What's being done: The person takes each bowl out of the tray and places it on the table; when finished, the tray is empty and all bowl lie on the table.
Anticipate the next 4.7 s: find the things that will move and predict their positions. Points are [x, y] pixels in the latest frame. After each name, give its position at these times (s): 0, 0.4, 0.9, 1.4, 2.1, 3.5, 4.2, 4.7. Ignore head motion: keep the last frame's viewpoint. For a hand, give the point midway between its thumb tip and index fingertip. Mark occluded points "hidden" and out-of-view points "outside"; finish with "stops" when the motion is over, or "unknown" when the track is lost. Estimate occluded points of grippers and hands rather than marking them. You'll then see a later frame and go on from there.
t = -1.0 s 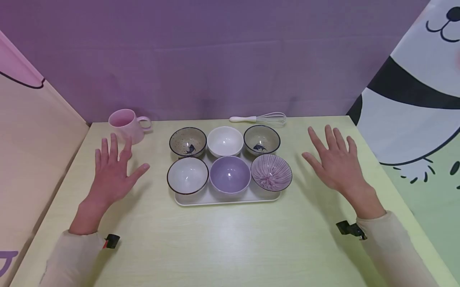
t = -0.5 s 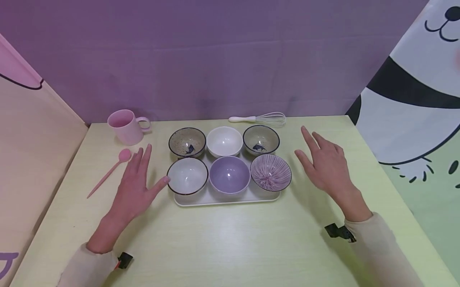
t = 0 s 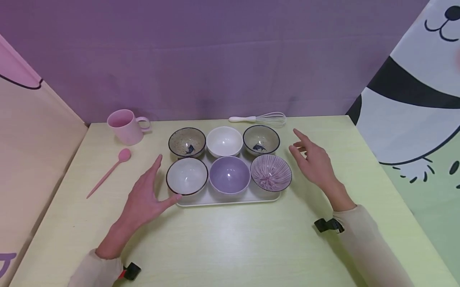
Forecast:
beige bowl with dark rim: [262, 141] [262, 141] [262, 141] [262, 141] [262, 140] [304, 140] [330, 141] [344, 142]
left hand: [182, 174] [190, 183] stops
right hand: [299, 138] [289, 139] [281, 136] [282, 135] [283, 136] [326, 139] [351, 143] [364, 144]

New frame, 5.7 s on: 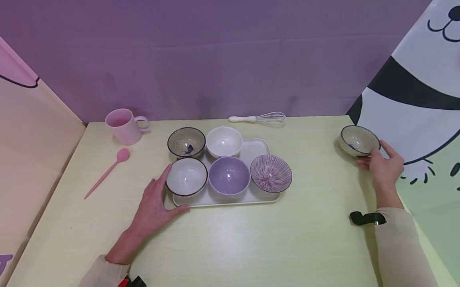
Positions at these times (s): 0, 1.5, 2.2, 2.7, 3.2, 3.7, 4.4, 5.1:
right hand: [379, 145] [374, 144] [345, 145] [320, 157] [305, 164] [292, 171] stops

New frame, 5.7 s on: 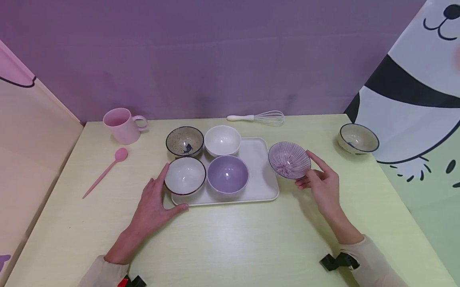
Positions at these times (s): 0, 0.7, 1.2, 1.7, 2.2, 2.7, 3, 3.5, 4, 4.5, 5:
purple striped bowl: [290, 161] [309, 154] [315, 151] [320, 146] [321, 140] stops
right hand: [312, 160] [330, 156] [337, 154] [341, 150] [343, 146] [336, 146] [337, 145] [342, 145] [329, 148] [308, 157] [286, 168]

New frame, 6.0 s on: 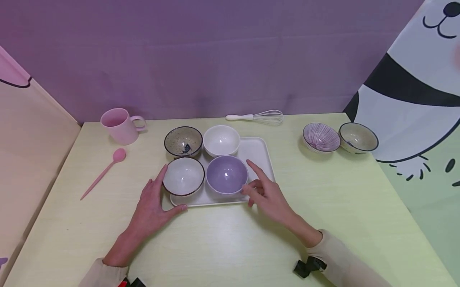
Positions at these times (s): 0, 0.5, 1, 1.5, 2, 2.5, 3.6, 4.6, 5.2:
plain lavender bowl: [227, 176] [227, 176] [226, 177] [229, 177] [240, 173] [261, 165] [293, 158] [287, 146] [286, 142]
right hand: [253, 173] [249, 170] [248, 169] [252, 170] [264, 168] [283, 163] [315, 158] [308, 146] [306, 143]

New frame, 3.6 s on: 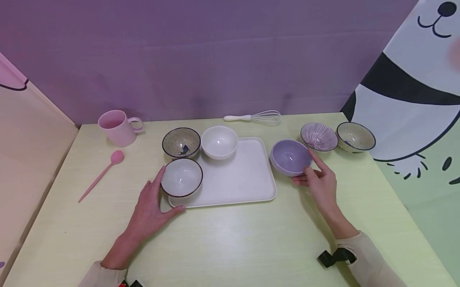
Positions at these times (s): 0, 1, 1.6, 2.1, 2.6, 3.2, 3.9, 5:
plain lavender bowl: [291, 158] [285, 146] [284, 142] stops
right hand: [313, 158] [305, 146] [303, 143] [303, 142] [305, 142] [301, 146] [281, 150] [253, 148]

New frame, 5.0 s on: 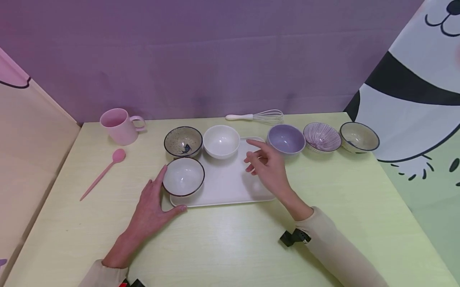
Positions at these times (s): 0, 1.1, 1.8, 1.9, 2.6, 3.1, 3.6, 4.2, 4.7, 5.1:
plain white bowl: [221, 142] [221, 142] [221, 142] [221, 142] [221, 143] [225, 145] [229, 148] [238, 156] [250, 166] [263, 169]
right hand: [255, 148] [242, 138] [243, 138] [242, 138] [245, 139] [248, 141] [253, 144] [263, 152] [275, 161] [288, 164]

